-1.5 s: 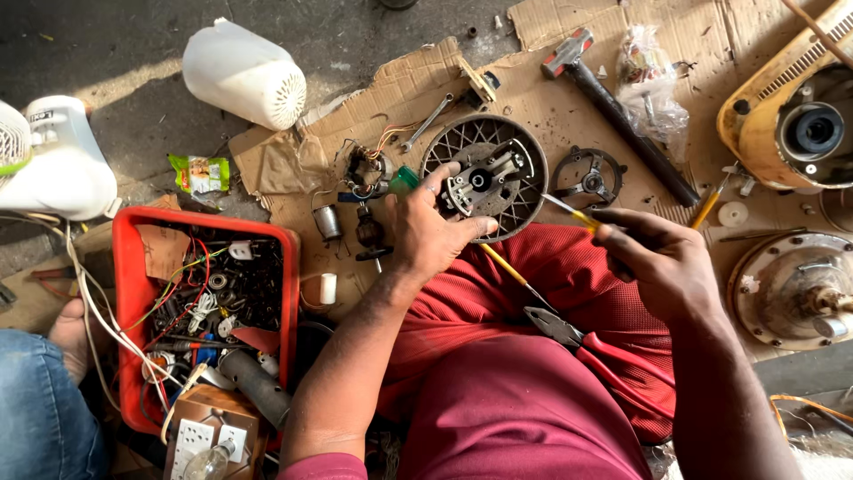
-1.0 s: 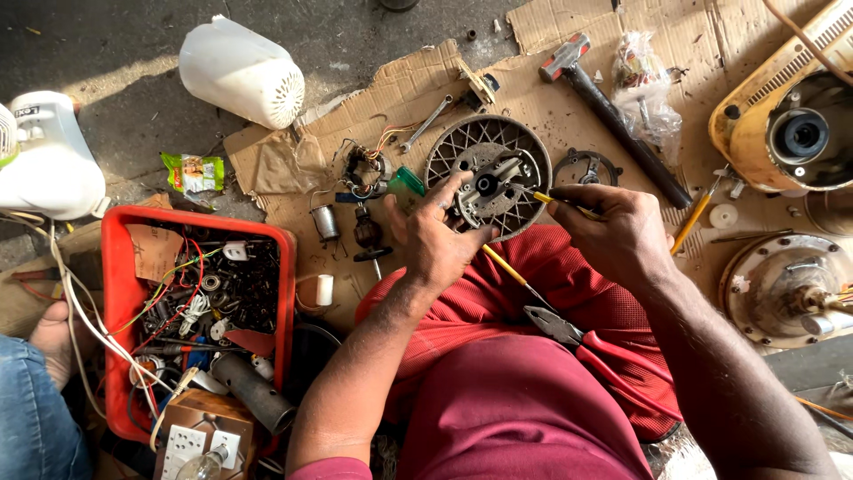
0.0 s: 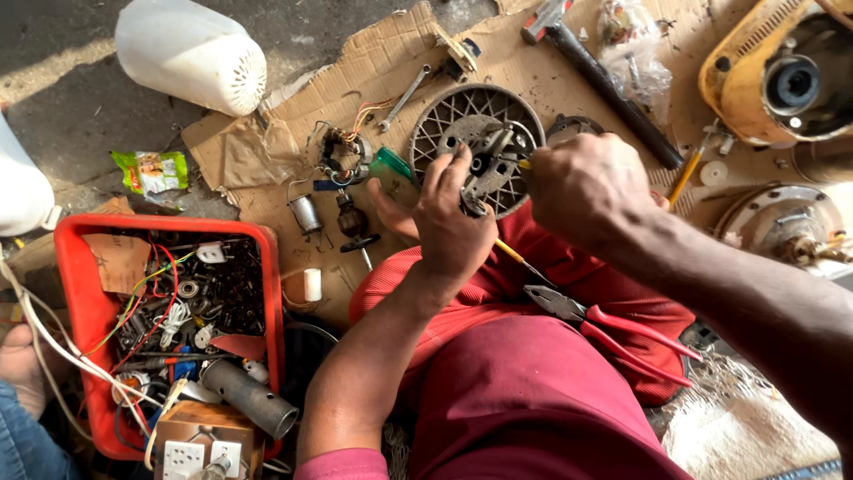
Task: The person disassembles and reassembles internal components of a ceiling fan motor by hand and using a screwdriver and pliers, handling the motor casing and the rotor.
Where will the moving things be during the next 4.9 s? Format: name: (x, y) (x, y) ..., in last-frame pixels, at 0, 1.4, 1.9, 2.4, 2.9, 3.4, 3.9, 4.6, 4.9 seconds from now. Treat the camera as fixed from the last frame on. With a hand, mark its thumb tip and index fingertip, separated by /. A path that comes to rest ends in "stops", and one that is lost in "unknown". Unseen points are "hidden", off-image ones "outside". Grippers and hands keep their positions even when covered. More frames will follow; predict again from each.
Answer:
spoked motor wheel with rotor and metal bracket: (478, 153) (473, 149) (469, 149) (464, 149) (462, 151) (465, 160) (462, 153) (457, 147) (468, 156)
small yellow-handled screwdriver: (525, 164) (535, 155) (514, 142) hidden hidden hidden (500, 135) hidden hidden
left hand: (483, 197)/(463, 144) (474, 184)/(450, 158) (472, 183)/(450, 163) (472, 187)/(450, 161) (466, 175)/(445, 145) (456, 173)/(451, 150) (452, 176)/(445, 147) (462, 182)/(454, 151) (461, 182)/(452, 150)
right hand: (538, 174)/(554, 189) (541, 159)/(533, 149) (520, 152)/(520, 133) (510, 152)/(528, 170) (486, 143)/(497, 141) (523, 136)/(525, 138) (511, 136)/(509, 135) (502, 143)/(520, 152) (510, 133)/(533, 169)

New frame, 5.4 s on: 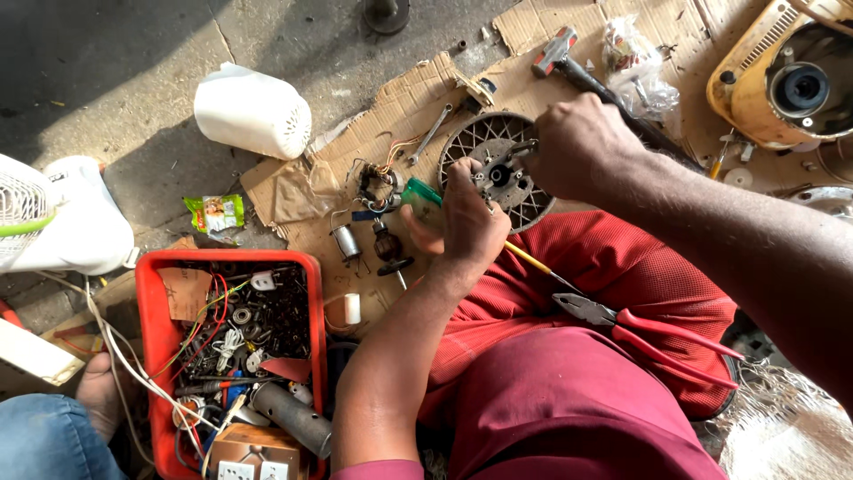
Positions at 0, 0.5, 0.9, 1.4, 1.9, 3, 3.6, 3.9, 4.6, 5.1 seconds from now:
spoked motor wheel with rotor and metal bracket: (497, 172) (495, 172) (485, 165) (489, 166) (483, 163) (461, 159) (461, 142) (452, 152) (492, 180) (487, 172)
small yellow-handled screwdriver: hidden (530, 153) (505, 170) hidden hidden hidden hidden hidden (541, 159) (545, 156)
left hand: (485, 200)/(475, 165) (486, 199)/(472, 169) (489, 199)/(470, 166) (492, 200)/(469, 170) (485, 191)/(465, 167) (501, 200)/(462, 170) (484, 185)/(460, 175) (493, 200)/(457, 174) (485, 203)/(465, 169) (484, 201)/(462, 166)
right hand: (539, 149)/(555, 167) (552, 155)/(545, 159) (519, 178)/(505, 167) (528, 201)/(536, 195) (529, 217)/(521, 201) (488, 173)/(494, 179) (479, 172)/(492, 185) (494, 174)/(500, 180) (515, 189)/(528, 153) (514, 171)/(535, 155)

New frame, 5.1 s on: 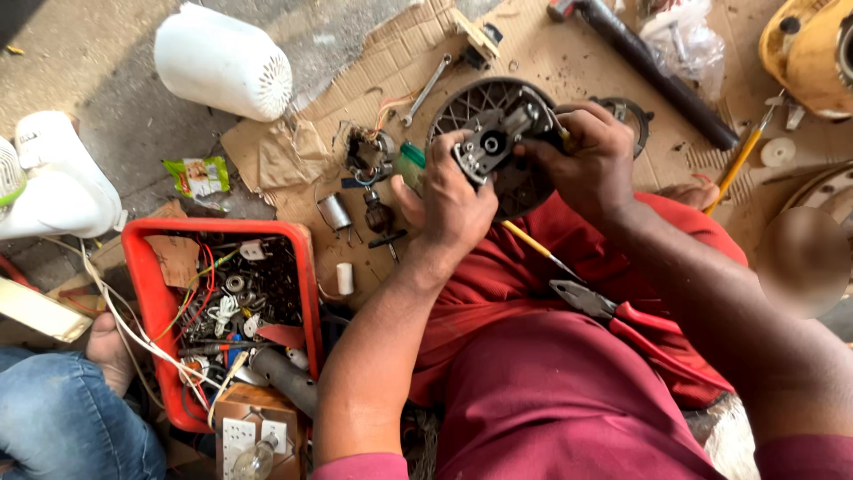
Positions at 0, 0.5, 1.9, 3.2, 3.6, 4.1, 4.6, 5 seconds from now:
spoked motor wheel with rotor and metal bracket: (493, 145) (496, 143) (500, 139) (490, 128) (495, 135) (497, 139) stops
small yellow-handled screwdriver: (561, 131) (561, 109) (576, 121) (710, 119) (658, 120) (656, 128) (672, 143) (556, 154)
right hand: (524, 146)/(549, 128) (518, 153)/(531, 126) (542, 142)/(540, 108) (699, 139)/(700, 135) (658, 137)/(657, 125) (651, 140)/(652, 130) (623, 160)/(616, 148) (516, 178)/(512, 166)

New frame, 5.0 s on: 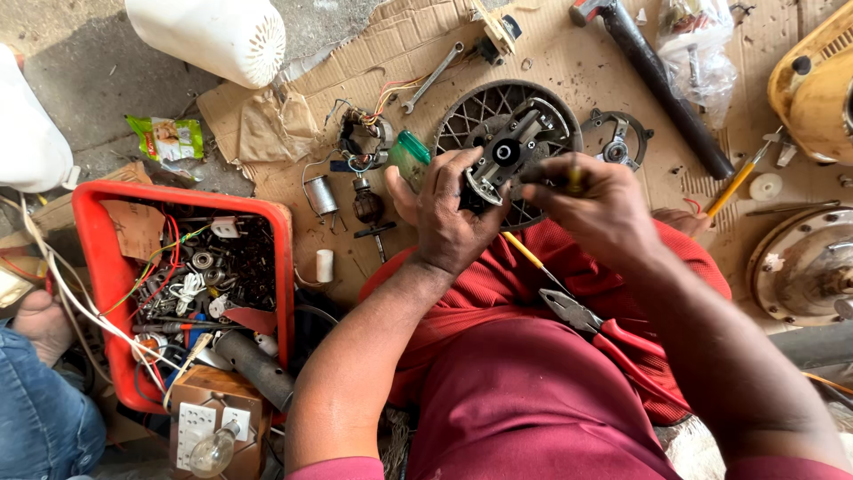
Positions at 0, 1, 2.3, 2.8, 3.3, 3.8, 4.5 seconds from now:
small yellow-handled screwdriver: (574, 176) (551, 167) (545, 154) (565, 216) (557, 215) (539, 206) (556, 208)
right hand: (528, 195)/(525, 181) (515, 182)/(519, 179) (528, 162)/(520, 174) (565, 231)/(567, 202) (560, 233)/(559, 206) (551, 215)/(555, 219) (559, 200)/(557, 192)

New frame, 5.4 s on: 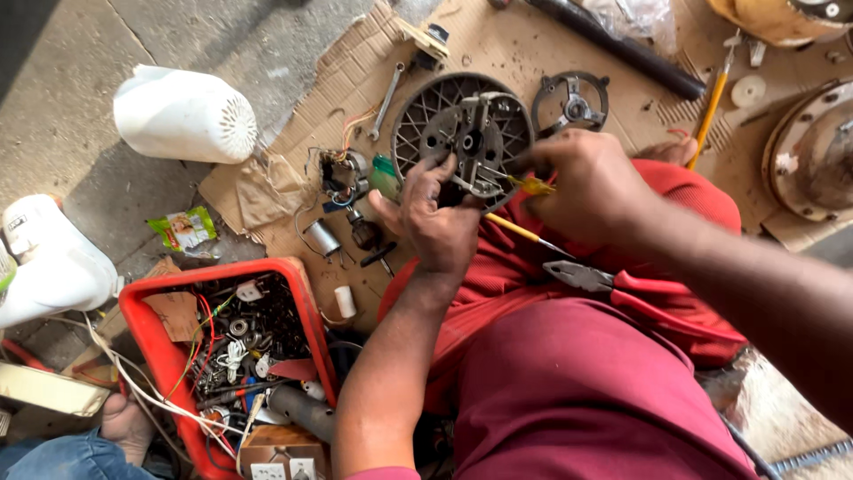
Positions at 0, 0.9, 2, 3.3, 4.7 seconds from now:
small yellow-handled screwdriver: (528, 184) (513, 176) (522, 185) (521, 169) (495, 164)
left hand: (485, 186)/(456, 167) (508, 197)/(461, 164) (487, 138)/(447, 135) (467, 154)/(440, 96) (456, 75)/(465, 107)
right hand: (521, 179)/(526, 173) (524, 194)/(516, 175) (517, 194)/(507, 171) (521, 183)/(511, 159) (504, 180)/(492, 160)

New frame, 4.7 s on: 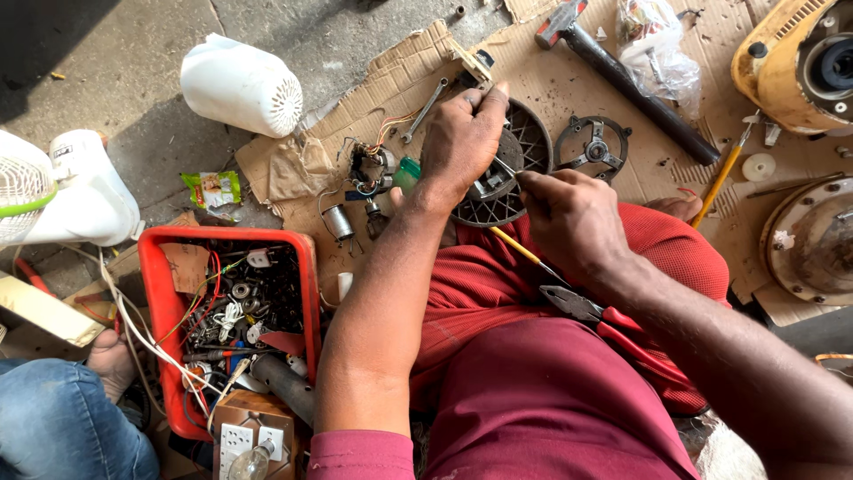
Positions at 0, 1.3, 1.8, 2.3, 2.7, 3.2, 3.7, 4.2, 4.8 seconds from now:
spoked motor wheel with rotor and metal bracket: (493, 163) (434, 169) (505, 129) (500, 117) (501, 126) (504, 114) (500, 97) (493, 135) (495, 133)
small yellow-handled screwdriver: (520, 177) (455, 178) (519, 137) (514, 126) (513, 131) (515, 125) (517, 119) (524, 166) (523, 170)
left hand: (501, 88)/(502, 120) (439, 101)/(437, 116) (523, 75)/(511, 90) (509, 58)/(502, 92) (497, 65)/(489, 96) (504, 74)/(488, 100) (504, 67)/(484, 96) (486, 89)/(482, 112) (490, 89)/(484, 114)
right hand: (525, 194)/(517, 173) (462, 197)/(452, 180) (527, 160)/(522, 141) (524, 152)/(519, 130) (526, 156)/(519, 133) (524, 147)/(517, 129) (527, 139)/(523, 132) (532, 177)/(530, 163) (519, 183)/(516, 158)

